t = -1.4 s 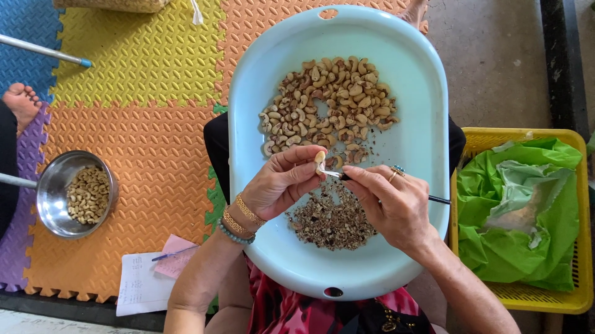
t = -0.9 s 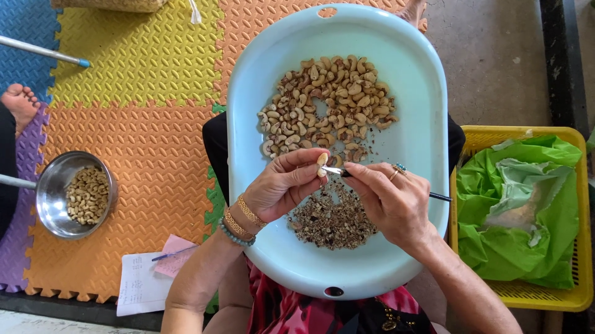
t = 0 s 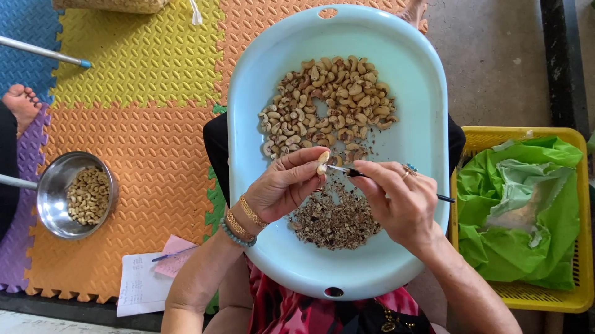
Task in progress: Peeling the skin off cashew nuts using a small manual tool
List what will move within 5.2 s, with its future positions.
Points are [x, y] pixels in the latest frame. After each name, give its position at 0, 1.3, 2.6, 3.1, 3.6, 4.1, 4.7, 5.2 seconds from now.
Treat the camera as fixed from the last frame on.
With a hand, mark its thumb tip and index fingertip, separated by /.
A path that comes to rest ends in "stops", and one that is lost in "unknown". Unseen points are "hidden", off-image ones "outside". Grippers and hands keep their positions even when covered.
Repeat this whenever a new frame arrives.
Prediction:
left hand: [311, 165]/[321, 149] [322, 191]/[325, 158] [326, 187]/[324, 159] [324, 188]/[325, 158] [319, 182]/[319, 154] [321, 178]/[315, 151] [321, 183]/[319, 154] [325, 184]/[321, 157]
right hand: [361, 174]/[359, 161] [357, 177]/[349, 172] [350, 180]/[348, 172] [354, 176]/[348, 167] [360, 177]/[349, 165] [351, 180]/[347, 171] [352, 174]/[350, 168] [351, 180]/[345, 173]

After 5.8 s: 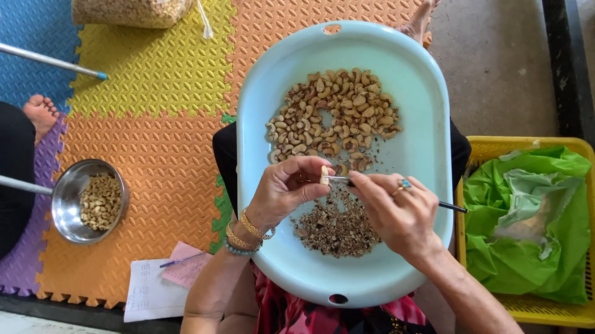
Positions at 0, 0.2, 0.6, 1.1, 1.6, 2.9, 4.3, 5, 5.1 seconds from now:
right hand: [361, 184]/[353, 173] [358, 188]/[352, 178] [352, 189]/[348, 180] [354, 185]/[349, 178] [362, 183]/[355, 173] [349, 183]/[344, 174] [354, 185]/[346, 175] [351, 189]/[347, 181] [351, 189]/[347, 180]

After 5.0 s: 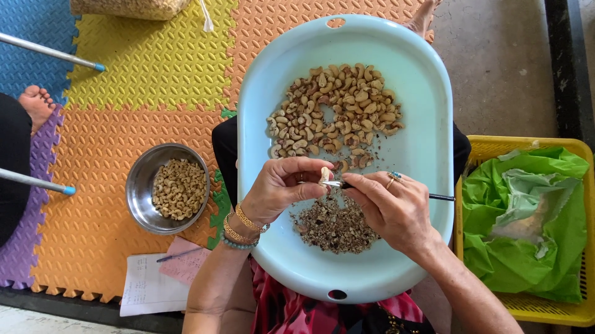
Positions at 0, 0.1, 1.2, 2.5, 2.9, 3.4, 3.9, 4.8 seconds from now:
cashew nut: [324, 176] [324, 176] [325, 177] [323, 177] [322, 180] [322, 182] [320, 178] [162, 153]
left hand: [323, 193]/[325, 166] [322, 192]/[324, 164] [321, 190]/[326, 168] [324, 193]/[324, 169] [320, 191]/[325, 174] [313, 190]/[324, 181] [321, 195]/[323, 172] [169, 156]/[159, 153]
right hand: [351, 186]/[347, 177] [351, 186]/[347, 177] [355, 183]/[347, 171] [351, 188]/[345, 178] [358, 184]/[350, 173] [356, 186]/[347, 174] [365, 178]/[361, 167] [363, 176]/[360, 167]

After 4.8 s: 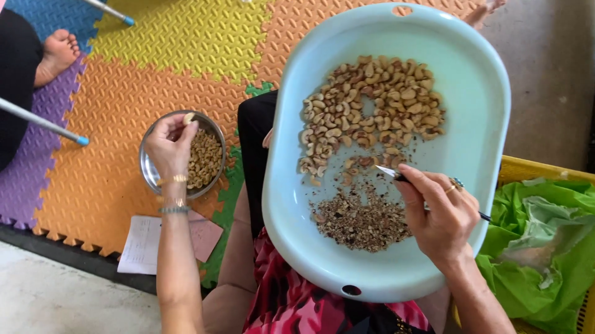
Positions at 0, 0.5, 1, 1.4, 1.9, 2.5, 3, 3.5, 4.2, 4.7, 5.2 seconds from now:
small black-handled peeling knife: [433, 192] [435, 197] [438, 195] [437, 193] [435, 193] [441, 193] [441, 193] [442, 194] [442, 196] [447, 192] [437, 195]
cashew nut: hidden hidden hidden hidden [369, 134] [377, 157] [382, 160] [383, 161] [382, 162] [381, 166] [375, 156]
steel bowl of peeled cashews: [183, 155] [183, 160] [214, 162] stops
left hand: [195, 122]/[185, 118] [233, 171]/[226, 168] [235, 124]/[231, 117] [315, 118]/[316, 113] [359, 144]/[371, 133] [378, 175]/[382, 148] [377, 171]/[381, 153] [382, 178]/[380, 156] [382, 178]/[379, 158] [379, 179]/[379, 164] [375, 171]/[370, 153]
right hand: [404, 178]/[403, 168] [405, 181]/[403, 173] [406, 179]/[406, 171] [406, 176]/[405, 168] [401, 177]/[401, 166] [409, 175]/[408, 167] [408, 176]/[409, 168] [409, 176]/[411, 167] [407, 177]/[409, 168] [419, 169]/[409, 160] [402, 176]/[403, 166]

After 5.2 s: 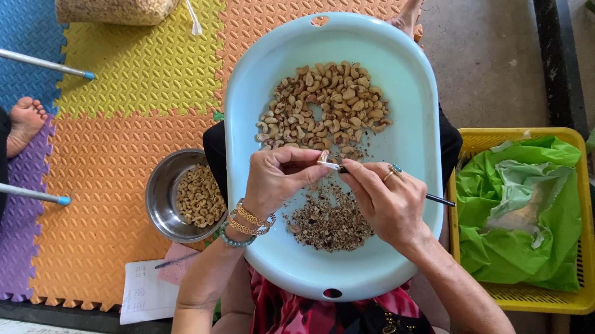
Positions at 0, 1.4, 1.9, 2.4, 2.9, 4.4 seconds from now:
small black-handled peeling knife: [386, 183] [389, 175] [385, 179] [386, 177] [389, 169] [385, 178]
cashew nut: [324, 159] [326, 160] [326, 153] [326, 155] [337, 169] [326, 156]
left hand: [327, 173]/[319, 156] [324, 171]/[319, 158] [326, 166]/[318, 151] [325, 167]/[318, 153] [336, 181]/[332, 168] [328, 166]/[322, 156]
right hand: [351, 172]/[348, 163] [352, 158]/[350, 150] [350, 165]/[348, 158] [350, 164]/[348, 156] [352, 150]/[349, 143] [348, 165]/[347, 156]

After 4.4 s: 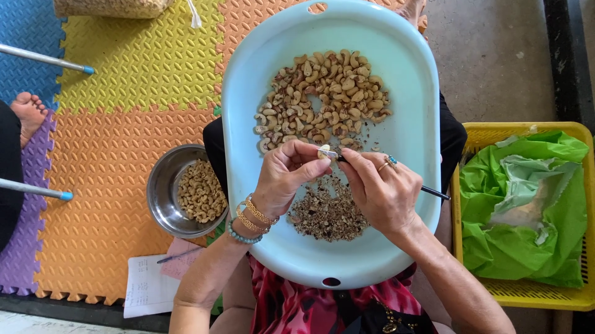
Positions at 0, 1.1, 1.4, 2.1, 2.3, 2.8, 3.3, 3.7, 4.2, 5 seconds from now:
small black-handled peeling knife: [384, 173] [386, 173] [383, 175] [390, 175] [396, 176] [390, 174] stops
left hand: [327, 163]/[321, 152] [314, 157]/[323, 144] [314, 156]/[323, 142] [320, 157]/[325, 145] [321, 158]/[326, 145] [317, 159]/[325, 148] [319, 158]/[327, 149] [313, 151]/[323, 143] stops

